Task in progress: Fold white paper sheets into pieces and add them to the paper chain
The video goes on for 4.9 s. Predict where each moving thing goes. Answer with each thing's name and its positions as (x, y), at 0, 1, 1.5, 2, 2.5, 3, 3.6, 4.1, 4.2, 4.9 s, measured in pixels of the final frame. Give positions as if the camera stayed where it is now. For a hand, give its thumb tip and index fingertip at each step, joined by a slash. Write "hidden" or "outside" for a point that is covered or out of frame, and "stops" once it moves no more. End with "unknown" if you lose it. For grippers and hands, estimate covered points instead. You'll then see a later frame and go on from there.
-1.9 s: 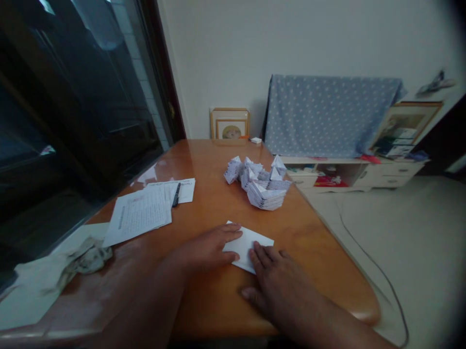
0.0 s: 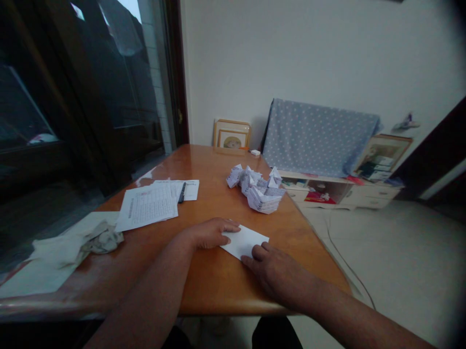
folded white paper sheet: (244, 243) (242, 240) (243, 245) (245, 246) (244, 246) (256, 240) (259, 243) (259, 245) (259, 243) (257, 233)
left hand: (229, 244)/(244, 232) (228, 232)/(241, 227) (229, 237)/(243, 229) (231, 240)/(243, 229) (231, 240)/(244, 229) (235, 238)/(248, 227) (239, 241)/(244, 243) (236, 245)/(242, 247) (238, 247)/(243, 247) (243, 236)/(242, 226)
right hand: (255, 269)/(246, 265) (230, 252)/(216, 247) (266, 270)/(249, 262) (273, 245)/(264, 234) (268, 243)/(258, 231) (279, 241)/(277, 229) (279, 254)/(282, 238) (270, 278)/(266, 250) (272, 269)/(268, 253) (273, 241)/(274, 221)

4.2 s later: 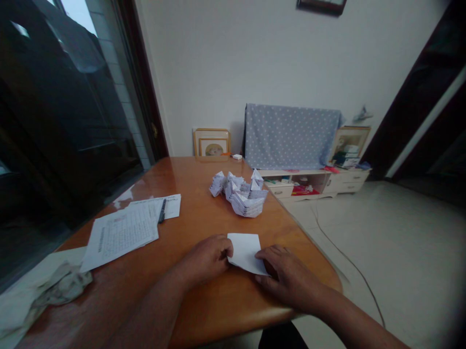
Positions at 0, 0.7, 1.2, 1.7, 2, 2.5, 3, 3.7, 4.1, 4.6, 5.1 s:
folded white paper sheet: (246, 252) (244, 241) stops
left hand: (225, 261)/(230, 261) (230, 248)/(228, 237) (227, 252)/(229, 238) (225, 248)/(231, 240) (221, 241)/(226, 240) (226, 243)/(232, 246) (230, 249)/(232, 257) (232, 247)/(237, 249) (230, 248)/(236, 252) (228, 248)/(236, 242) (226, 247)/(235, 243)
right hand: (262, 279)/(257, 261) (261, 246)/(260, 226) (257, 248)/(248, 240) (256, 247)/(249, 240) (257, 247)/(249, 240) (257, 248)/(250, 240) (257, 249)/(250, 241) (258, 250)/(251, 241) (258, 249)/(250, 243) (257, 248)/(252, 244) (257, 245)/(253, 239)

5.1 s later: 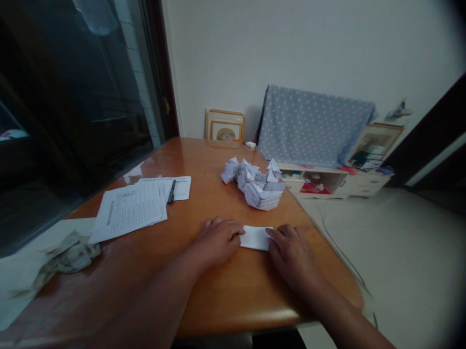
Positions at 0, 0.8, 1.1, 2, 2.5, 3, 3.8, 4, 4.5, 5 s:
folded white paper sheet: (256, 238) (257, 238) (258, 239) (255, 238) (253, 238) (253, 237) (249, 239) (248, 239) (249, 235) (254, 251)
left hand: (238, 237)/(247, 234) (243, 243)/(246, 234) (241, 243)/(246, 233) (240, 240)/(246, 234) (236, 236)/(246, 232) (232, 234)/(245, 227) (243, 236)/(242, 226) (241, 237)/(242, 227) (243, 217)/(239, 218) (250, 229)/(238, 235)
right hand: (272, 241)/(267, 233) (238, 293)/(245, 245) (248, 295)/(253, 247) (261, 259)/(252, 252) (254, 258)/(243, 252) (246, 259)/(240, 250) (253, 231)/(244, 224) (252, 228)/(245, 222) (250, 220)/(253, 231) (247, 227)/(250, 230)

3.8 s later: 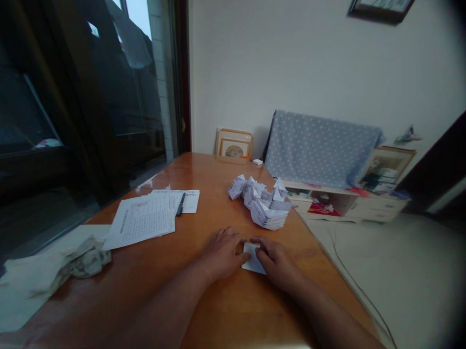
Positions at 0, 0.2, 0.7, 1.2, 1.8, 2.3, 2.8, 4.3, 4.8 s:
folded white paper sheet: (254, 259) (253, 258) (254, 254) (259, 271) (261, 280) (256, 277) (249, 266) (260, 263) (263, 260)
left hand: (249, 255)/(248, 244) (246, 256)/(247, 245) (249, 234)/(246, 235) (256, 247)/(244, 253) (255, 246)/(243, 255) (253, 244)/(238, 254) (247, 236)/(242, 242) (255, 257)/(242, 269) (243, 242)/(239, 248)
right hand: (259, 251)/(249, 242) (258, 247)/(251, 240) (256, 239)/(259, 250) (253, 245)/(256, 248) (255, 246)/(257, 251) (257, 246)/(265, 254) (261, 241)/(261, 249) (264, 233)/(266, 243) (268, 233)/(272, 243)

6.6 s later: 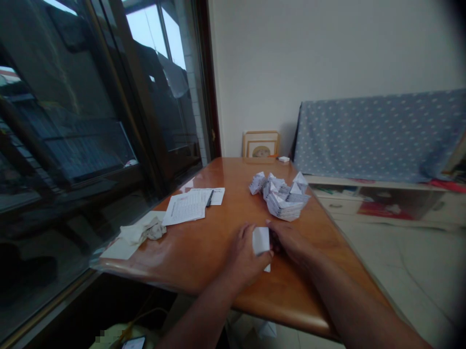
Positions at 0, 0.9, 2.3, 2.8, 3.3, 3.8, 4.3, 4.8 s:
folded white paper sheet: (262, 245) (252, 244) (251, 251) (248, 250) stops
left hand: (269, 254)/(256, 225) (243, 235)/(239, 218) (245, 244)/(252, 236) (244, 238)/(252, 233) (244, 237)/(252, 232) (244, 238)/(253, 233) (248, 237)/(253, 234) (253, 243)/(252, 234)
right hand: (267, 220)/(269, 237) (265, 233)/(268, 240) (262, 241)/(259, 243) (260, 248)/(262, 255) (257, 246)/(258, 254) (257, 248)/(257, 255) (257, 250)/(256, 256) (262, 249)/(256, 250)

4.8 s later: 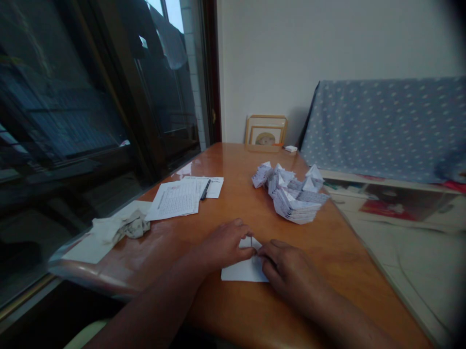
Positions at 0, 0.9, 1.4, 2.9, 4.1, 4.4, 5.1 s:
folded white paper sheet: (246, 264) (249, 263) (248, 263) (247, 263) (248, 253) (251, 254) (247, 251)
left hand: (256, 253)/(254, 240) (253, 252)/(254, 240) (252, 254)/(255, 235) (254, 256)/(255, 240) (245, 234)/(246, 219) (243, 244)/(255, 231) (243, 237)/(247, 214)
right hand: (267, 263)/(260, 263) (270, 256)/(261, 252) (263, 254)/(254, 240) (263, 259)/(255, 259) (265, 259)/(258, 252) (265, 258)/(257, 248) (264, 258)/(256, 243)

